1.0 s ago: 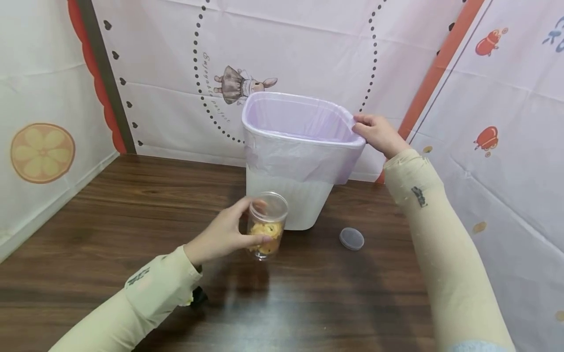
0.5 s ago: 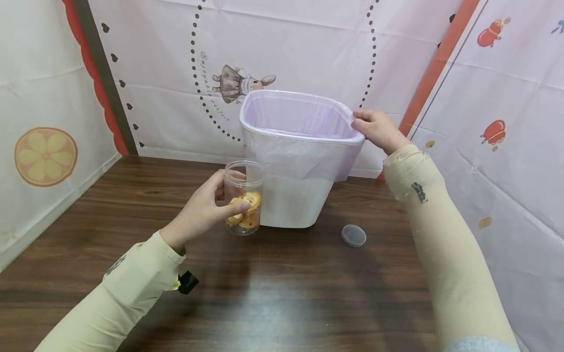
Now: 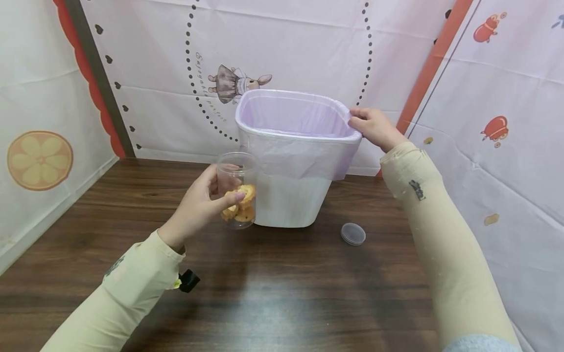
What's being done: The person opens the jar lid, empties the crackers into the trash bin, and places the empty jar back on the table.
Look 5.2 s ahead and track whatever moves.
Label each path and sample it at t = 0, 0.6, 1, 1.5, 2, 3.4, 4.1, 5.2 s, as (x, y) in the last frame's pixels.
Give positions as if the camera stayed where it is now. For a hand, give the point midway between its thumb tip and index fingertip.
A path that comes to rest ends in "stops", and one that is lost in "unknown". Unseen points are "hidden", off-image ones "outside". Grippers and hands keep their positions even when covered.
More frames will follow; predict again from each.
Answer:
clear plastic jar: (237, 191) (230, 176) (227, 166) (221, 159) (219, 153) (213, 118) (218, 107) (221, 98)
bunch of yellow crackers: (240, 204) (232, 189) (229, 179) (223, 172) (221, 167) (211, 130) (214, 119) (216, 109)
left hand: (237, 181) (228, 173) (226, 156) (219, 146) (220, 141) (218, 104) (220, 99) (222, 96)

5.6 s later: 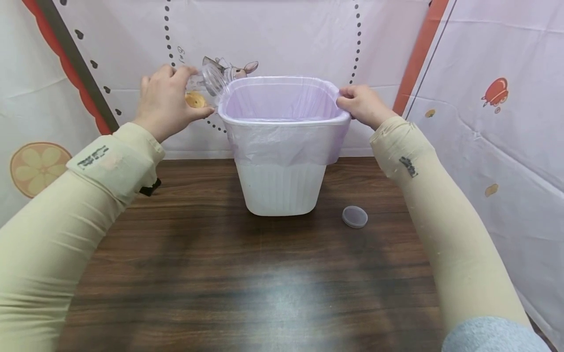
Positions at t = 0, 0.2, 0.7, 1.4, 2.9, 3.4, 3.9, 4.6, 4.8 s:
clear plastic jar: (199, 90) (200, 89) (201, 89) (203, 87) (208, 85) (211, 84) (215, 86) (221, 87) (222, 88)
bunch of yellow crackers: (195, 102) (196, 100) (197, 98) (196, 96) (200, 93) (203, 92) (208, 92) (224, 97) (229, 99)
left hand: (200, 88) (201, 87) (202, 88) (202, 88) (206, 88) (209, 87) (213, 88) (218, 88) (219, 88)

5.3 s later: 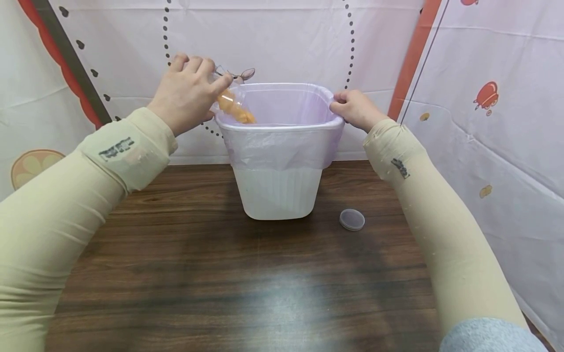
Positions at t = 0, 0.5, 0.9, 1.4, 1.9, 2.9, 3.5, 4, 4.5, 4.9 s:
clear plastic jar: (221, 96) (223, 96) (223, 96) (219, 95) (205, 92) (200, 93) (196, 97) (194, 99) (195, 101) (194, 107)
left hand: (217, 95) (217, 95) (217, 96) (214, 95) (208, 94) (201, 94) (196, 98) (194, 99) stops
right hand: (326, 104) (326, 104) (327, 103) (327, 102) (327, 102) (335, 103) (341, 129) (331, 175) (327, 188) (324, 196)

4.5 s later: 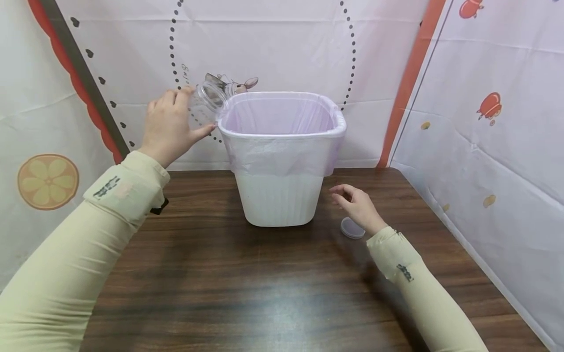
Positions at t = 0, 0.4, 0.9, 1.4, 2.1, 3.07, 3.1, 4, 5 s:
clear plastic jar: (200, 109) (199, 114) (198, 122) (200, 135) (205, 149) (216, 173) (217, 174) (225, 191) (242, 206)
left hand: (199, 107) (198, 108) (195, 115) (196, 123) (201, 139) (209, 166) (209, 167) (220, 185) (240, 202)
right hand: (329, 194) (326, 202) (323, 208) stops

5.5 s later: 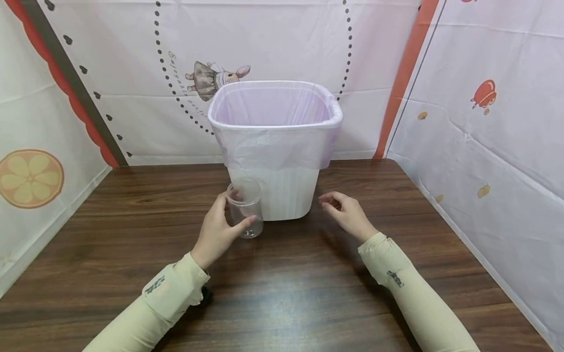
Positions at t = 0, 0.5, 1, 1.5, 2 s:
clear plastic jar: (246, 209) (264, 228) (270, 236) stops
left hand: (242, 205) (262, 223) (267, 236) stops
right hand: (318, 203) (317, 204) (312, 210) (305, 222) (303, 225)

